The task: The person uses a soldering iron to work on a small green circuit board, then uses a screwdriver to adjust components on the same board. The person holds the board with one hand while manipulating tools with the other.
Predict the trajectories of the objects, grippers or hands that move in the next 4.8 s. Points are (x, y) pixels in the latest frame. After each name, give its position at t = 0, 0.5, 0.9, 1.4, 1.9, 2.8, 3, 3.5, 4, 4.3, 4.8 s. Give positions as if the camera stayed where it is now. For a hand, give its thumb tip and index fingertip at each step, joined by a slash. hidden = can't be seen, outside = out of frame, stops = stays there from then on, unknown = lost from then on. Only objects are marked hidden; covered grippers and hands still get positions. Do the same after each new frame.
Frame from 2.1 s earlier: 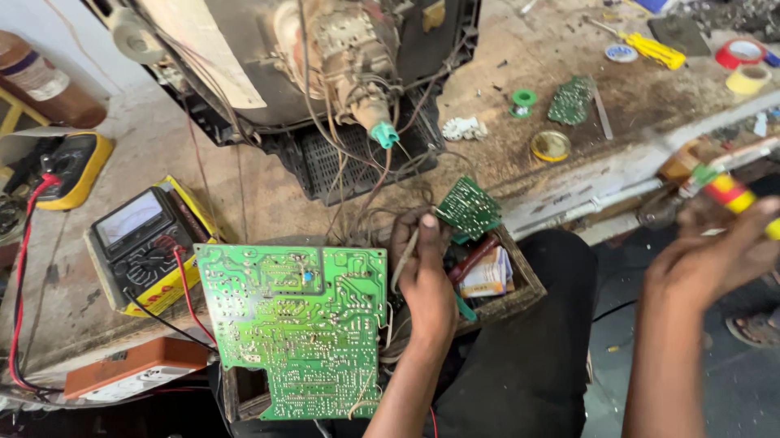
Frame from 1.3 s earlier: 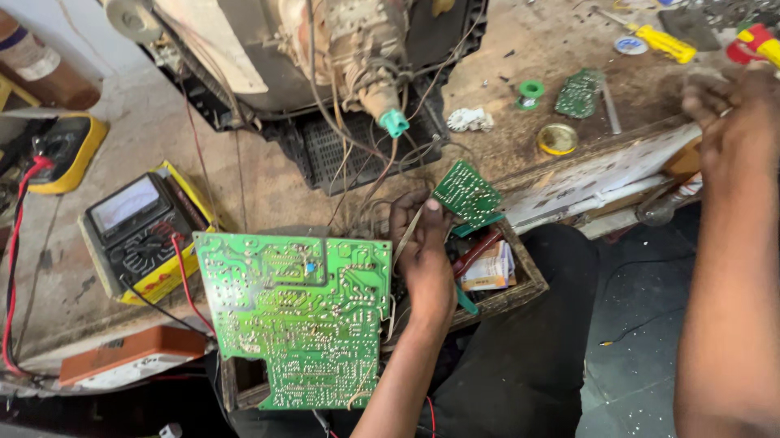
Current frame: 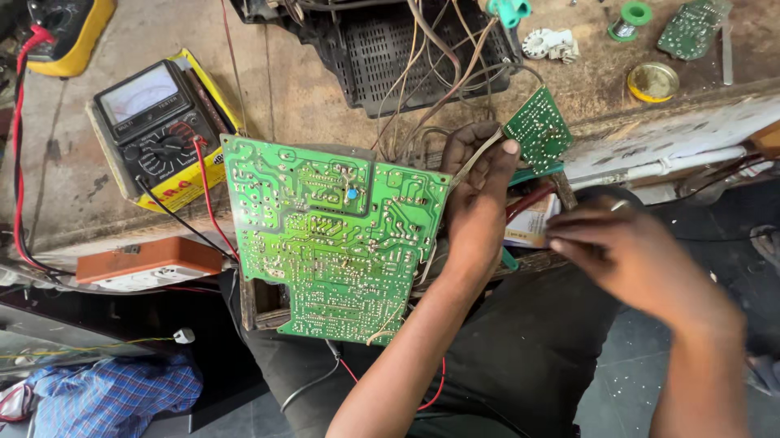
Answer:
small green circuit board: (539, 129) (545, 130) (540, 126) (542, 130) (534, 125) (529, 129) (532, 128) (531, 125) (532, 113) stops
metal tweezers: (726, 51) (726, 51) (726, 51) (698, 52) (657, 52) (604, 106) (603, 110) (613, 99) (606, 104) (612, 101) (615, 101)
left hand: (511, 147)/(497, 130) (516, 150)/(500, 133) (510, 143)/(496, 130) (513, 143)/(495, 126) (503, 139)/(488, 119) (509, 144)/(493, 122) (513, 144)/(499, 113) (516, 145)/(500, 107) (520, 144)/(505, 109) stops
right hand: (566, 252)/(553, 232) (530, 223)/(522, 212) (719, 73)/(731, 60) (736, 27)/(741, 31) (645, 57)/(652, 57) (551, 119)/(610, 68) (547, 123)/(626, 70) (552, 115)/(631, 69) (547, 118)/(619, 82) (550, 118)/(623, 79) (555, 115)/(628, 74)

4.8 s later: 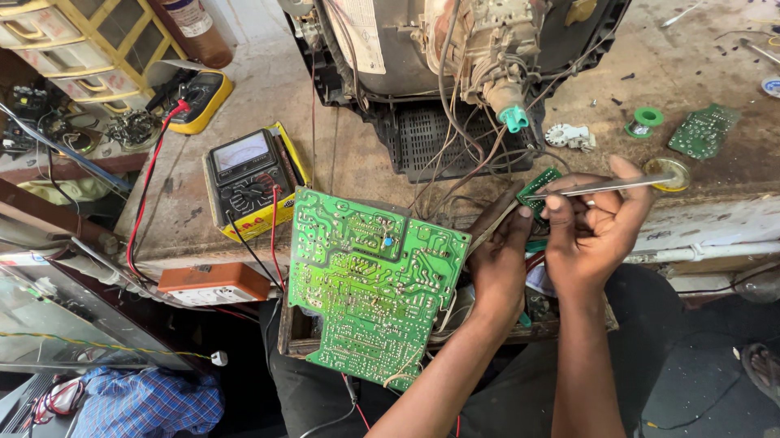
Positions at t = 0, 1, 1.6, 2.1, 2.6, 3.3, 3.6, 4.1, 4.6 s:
small green circuit board: (539, 192) (539, 193) (540, 193) (538, 192) (538, 193) (539, 194) (539, 193) (538, 192) (576, 216)
metal tweezers: (602, 187) (607, 187) (609, 187) (601, 187) (602, 185) (596, 189) (597, 198) (593, 200) (753, 134)
left hand: (528, 214)/(521, 188) (530, 217)/(519, 188) (529, 216)/(520, 188) (530, 216)/(520, 186) (531, 217)/(520, 188) (528, 217)/(522, 187) (528, 216)/(521, 186) (527, 216)/(522, 187) (551, 233)/(534, 199)
right hand: (554, 194)/(614, 168) (555, 193)/(615, 168) (555, 194)/(616, 168) (553, 194)/(612, 170) (555, 190)/(617, 166) (549, 196)/(606, 175) (547, 201)/(601, 191) (547, 204)/(597, 196) (733, 178)/(748, 165)

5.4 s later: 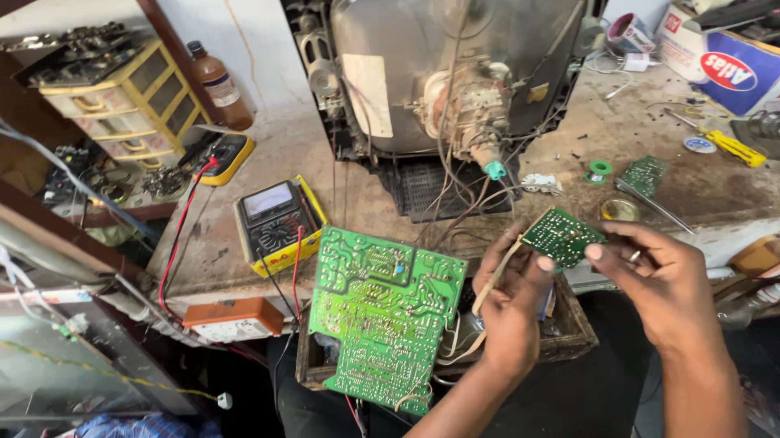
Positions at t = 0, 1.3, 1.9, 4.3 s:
small green circuit board: (562, 237) (539, 243) (489, 186) (592, 296)
left hand: (547, 263)/(521, 225) (505, 283)/(487, 179) (448, 194)/(473, 122) unknown
right hand: (595, 256)/(602, 228) (574, 235)/(582, 213) (514, 188)/(524, 166) (626, 276)/(654, 248)

